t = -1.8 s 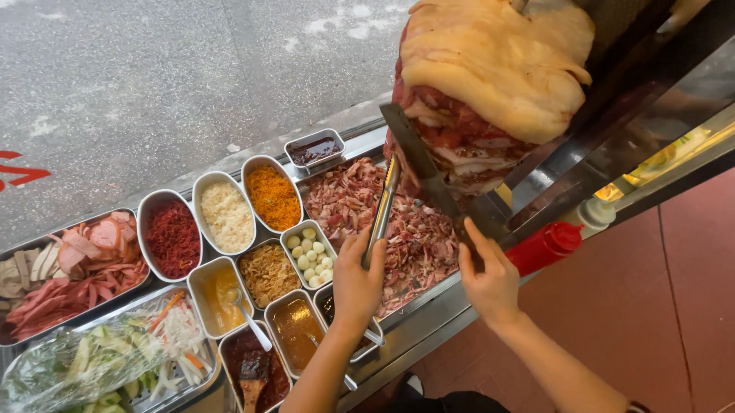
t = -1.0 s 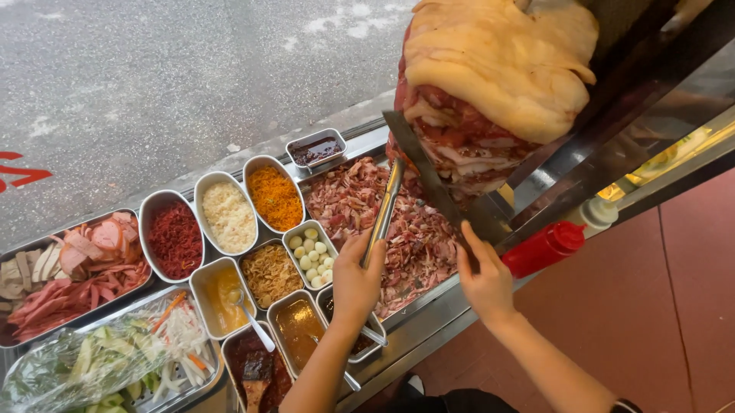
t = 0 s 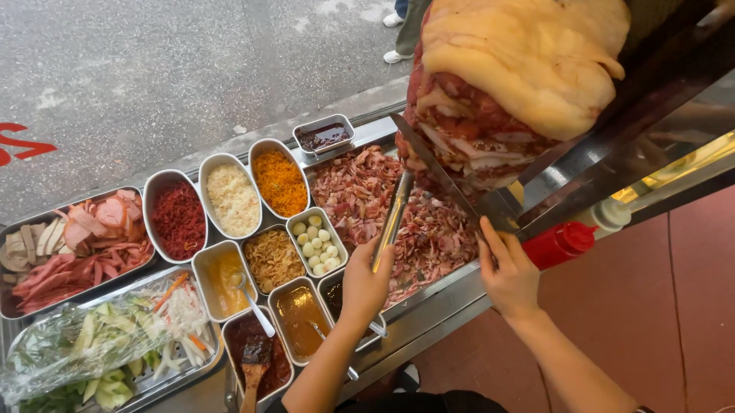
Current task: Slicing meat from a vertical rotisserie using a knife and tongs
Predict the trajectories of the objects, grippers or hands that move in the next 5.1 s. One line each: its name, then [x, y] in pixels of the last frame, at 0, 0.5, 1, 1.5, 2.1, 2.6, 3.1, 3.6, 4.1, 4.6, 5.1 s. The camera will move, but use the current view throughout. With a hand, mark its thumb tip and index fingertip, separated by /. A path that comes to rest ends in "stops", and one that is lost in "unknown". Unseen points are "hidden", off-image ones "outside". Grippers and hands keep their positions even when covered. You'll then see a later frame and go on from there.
long carving knife: [444, 181] [442, 188] [445, 205] [447, 214] [440, 239] [430, 242] [439, 278] [530, 174] [483, 99] [472, 117] [469, 142]
metal tongs: [394, 218] [398, 222] [400, 217] [399, 221] [390, 232] [390, 256] [355, 166] [393, 180] [393, 196] [407, 200] [407, 207]
left hand: [394, 248]/[384, 237] [398, 248]/[390, 236] [399, 248]/[390, 237] [398, 252]/[389, 239] [384, 260]/[377, 250] [379, 283]/[373, 264] [353, 198]/[345, 180] [388, 213]/[383, 196] [399, 231]/[389, 218] [408, 236]/[398, 216] [406, 239]/[399, 221]
right hand: [484, 244]/[483, 223] [473, 247]/[472, 225] [474, 259]/[472, 238] [472, 263]/[470, 241] [472, 291]/[467, 266] [454, 293]/[454, 272] [478, 329]/[476, 306] [553, 255]/[579, 230] [514, 189]/[527, 165] [498, 203]/[510, 179] [491, 222]/[503, 198]

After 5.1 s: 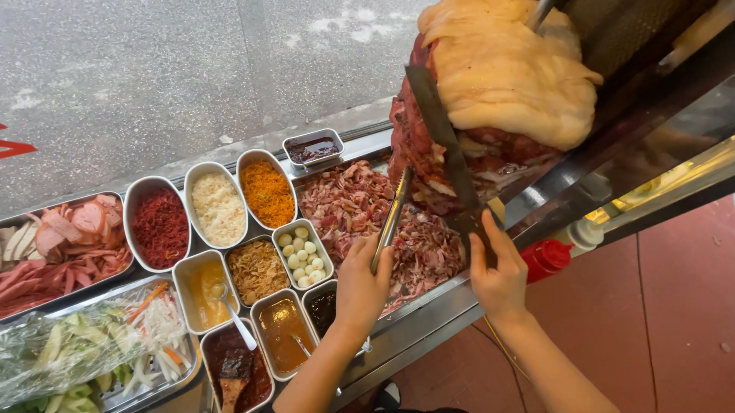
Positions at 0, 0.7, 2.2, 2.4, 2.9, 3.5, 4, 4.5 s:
long carving knife: [452, 158] [442, 156] [424, 155] [426, 174] [423, 185] [429, 213] [424, 213] [415, 207]
metal tongs: [393, 218] [396, 218] [382, 216] [372, 217] [382, 230] [365, 213] [373, 216] [370, 229]
left hand: [391, 249]/[385, 232] [394, 252]/[387, 233] [385, 250]/[375, 233] [374, 248]/[365, 235] [381, 260]/[371, 249] [367, 242]/[357, 231] [374, 243]/[366, 231] [374, 246]/[366, 234]
right hand: [472, 234]/[484, 212] [464, 226]/[471, 205] [446, 231]/[450, 208] [445, 253]/[449, 230] [443, 256]/[448, 232] [449, 269]/[451, 249] [440, 266]/[443, 245] [434, 263]/[435, 242]

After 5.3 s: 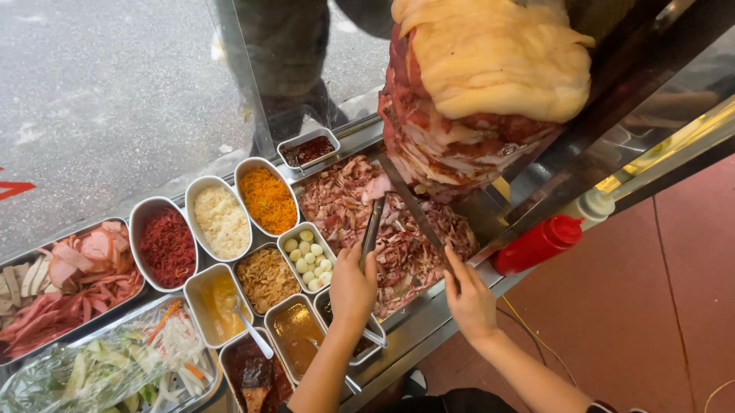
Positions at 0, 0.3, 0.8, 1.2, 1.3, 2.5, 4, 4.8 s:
long carving knife: [418, 216] [425, 238] [456, 187] [465, 203] [460, 196] [447, 191] [457, 171] [510, 144]
metal tongs: [372, 229] [365, 227] [404, 232] [410, 233] [408, 237] [402, 228] [393, 206] [396, 217]
left hand: [374, 251]/[367, 242] [365, 254]/[366, 255] [404, 270]/[406, 261] [408, 269]/[406, 251] [408, 271]/[405, 254] [402, 261]/[402, 251] [392, 240]/[383, 232] [395, 253]/[391, 237]
right hand: [446, 272]/[446, 246] [456, 293]/[453, 266] [491, 251]/[497, 230] [497, 256]/[505, 235] [491, 249]/[498, 227] [484, 241]/[488, 221] [485, 244]/[501, 218] [523, 214]/[543, 193]

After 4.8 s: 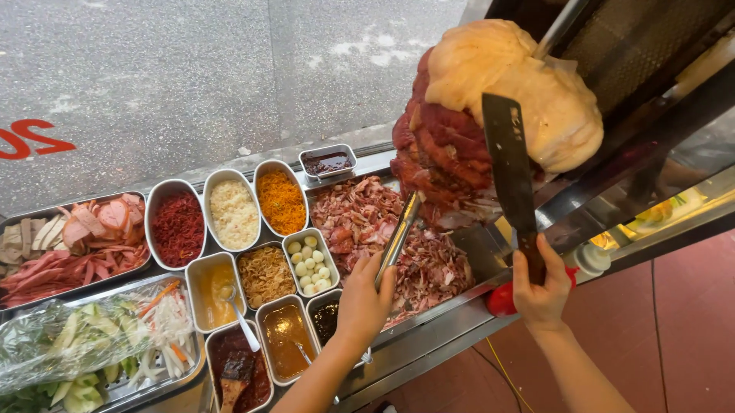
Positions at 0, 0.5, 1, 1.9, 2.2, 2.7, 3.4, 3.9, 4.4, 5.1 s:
long carving knife: [514, 186] [492, 197] [478, 196] [444, 231] [450, 190] [453, 182] [445, 191] [437, 182] [424, 179] [433, 213]
metal tongs: [399, 235] [396, 229] [401, 231] [399, 231] [395, 235] [393, 221] [395, 218] [379, 221] [384, 218] [384, 224]
left hand: [392, 268]/[390, 254] [399, 256]/[390, 243] [402, 261]/[396, 249] [394, 263]/[397, 258] [390, 261]/[394, 267] [393, 252]/[383, 239] [396, 251]/[387, 239] [378, 245]/[371, 237] [386, 243]/[381, 239] [385, 245]/[379, 236]
right hand: [518, 254]/[539, 237] [505, 256]/[522, 238] [492, 259]/[507, 242] [466, 290]/[472, 267] [474, 263]/[484, 241] [470, 247]/[479, 228] [461, 249]/[469, 229] [451, 243]/[458, 222] [442, 242]/[449, 219] [448, 270]/[452, 246]

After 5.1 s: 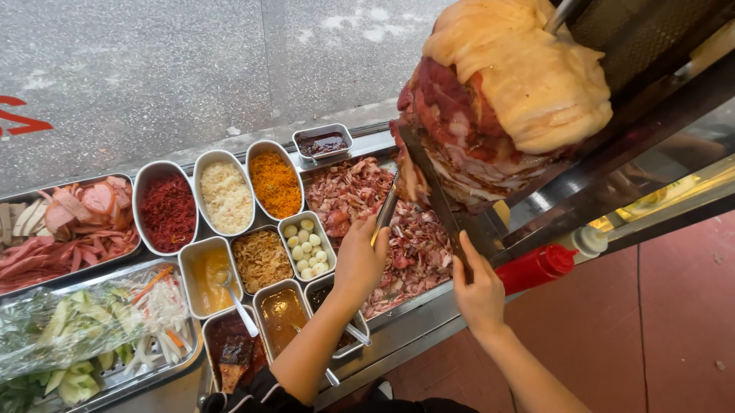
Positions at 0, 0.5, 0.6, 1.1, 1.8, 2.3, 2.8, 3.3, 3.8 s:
long carving knife: [438, 197] [434, 191] [424, 169] [418, 172] [424, 198] [434, 260] [449, 245] [493, 206] [513, 190]
metal tongs: [387, 209] [378, 217] [379, 217] [380, 213] [391, 223] [376, 244] [376, 188] [393, 185] [403, 201]
left hand: [389, 230]/[382, 221] [382, 234]/[372, 224] [384, 233]/[372, 223] [381, 242]/[371, 231] [389, 254]/[381, 246] [376, 258]/[364, 272] [373, 214]/[378, 220] [392, 213]/[393, 229] [403, 232]/[403, 239]
right hand: [452, 255]/[456, 230] [450, 249]/[454, 221] [440, 229]/[444, 201] [440, 235]/[440, 205] [448, 262]/[448, 236] [462, 316]/[461, 289] [469, 315]/[483, 292] [500, 283]/[524, 261] [517, 273]/[544, 253]

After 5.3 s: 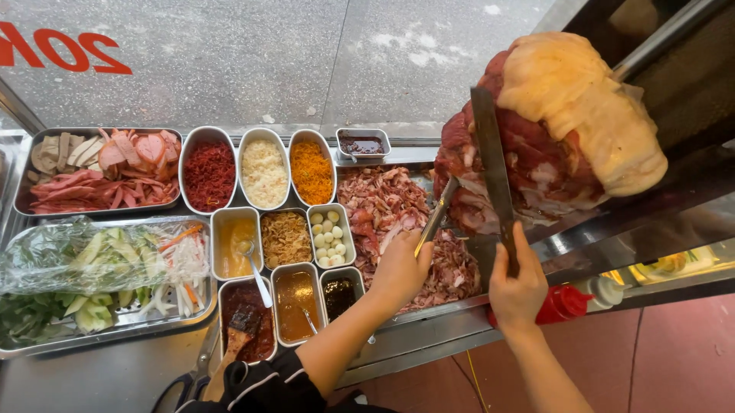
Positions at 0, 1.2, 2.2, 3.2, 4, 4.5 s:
long carving knife: [496, 178] [476, 150] [458, 162] hidden [477, 305] [486, 201]
metal tongs: [435, 216] [416, 199] [417, 195] [417, 183] [422, 216] [412, 217]
left hand: [428, 244]/[424, 251] [418, 230]/[417, 232] [408, 220]/[409, 236] [410, 206]/[400, 220] [418, 240]/[419, 250] [411, 244]/[415, 258]
right hand: [501, 248]/[518, 226] [476, 220]/[494, 196] [460, 231]/[475, 203] unknown

